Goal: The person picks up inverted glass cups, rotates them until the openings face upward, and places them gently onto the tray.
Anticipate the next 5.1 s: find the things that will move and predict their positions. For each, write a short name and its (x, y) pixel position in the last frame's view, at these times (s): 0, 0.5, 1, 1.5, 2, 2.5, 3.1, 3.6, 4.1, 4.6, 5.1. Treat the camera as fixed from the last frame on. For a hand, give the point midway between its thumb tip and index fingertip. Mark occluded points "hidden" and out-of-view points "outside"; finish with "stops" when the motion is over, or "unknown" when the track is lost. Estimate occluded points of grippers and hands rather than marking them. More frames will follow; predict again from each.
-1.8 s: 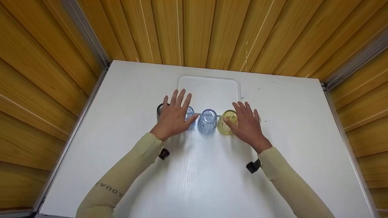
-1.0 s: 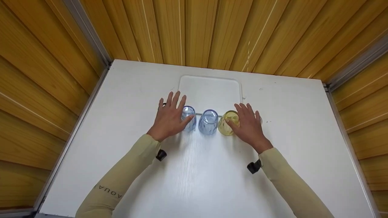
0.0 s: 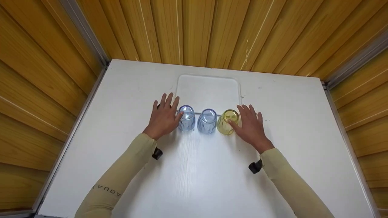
left hand: (183, 106) (180, 106) (177, 108) (176, 110) (175, 110) (176, 111) (176, 112) (176, 112) (175, 112) (173, 111) (172, 110)

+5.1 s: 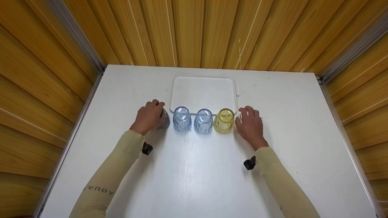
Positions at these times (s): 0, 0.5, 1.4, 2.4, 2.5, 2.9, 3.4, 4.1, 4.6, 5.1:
smoky gray glass cup: (161, 118) (160, 117) (160, 116) (161, 114) (161, 114) (162, 112) (160, 110) (160, 106) (164, 104) (170, 102)
left hand: (168, 112) (166, 112) (167, 111) (167, 109) (168, 109) (168, 108) (166, 104) (166, 101) (171, 99) (175, 97)

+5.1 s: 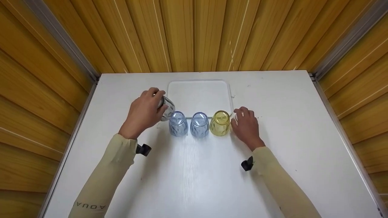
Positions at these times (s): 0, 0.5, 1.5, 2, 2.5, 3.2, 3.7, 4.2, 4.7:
smoky gray glass cup: (164, 108) (169, 107) (173, 106) (176, 105) (178, 104) (180, 106) (182, 106) (183, 107) (186, 107)
left hand: (169, 103) (173, 102) (176, 101) (177, 101) (177, 100) (179, 101) (181, 100) stops
right hand: (237, 117) (237, 117) (240, 113) (236, 113) (235, 111) (231, 114) (227, 115) (225, 116) (221, 117)

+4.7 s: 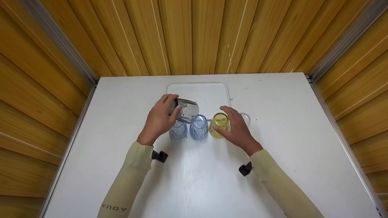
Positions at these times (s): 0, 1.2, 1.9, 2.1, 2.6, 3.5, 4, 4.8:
smoky gray glass cup: (186, 110) (194, 111) (194, 113) (194, 113) (196, 114) (201, 111) (206, 108) (212, 105)
left hand: (183, 103) (193, 103) (191, 105) (191, 105) (192, 105) (190, 102) (188, 106) (190, 112)
right hand: (220, 120) (213, 118) (209, 119) (208, 118) (207, 118) (213, 116) (217, 113) (223, 110)

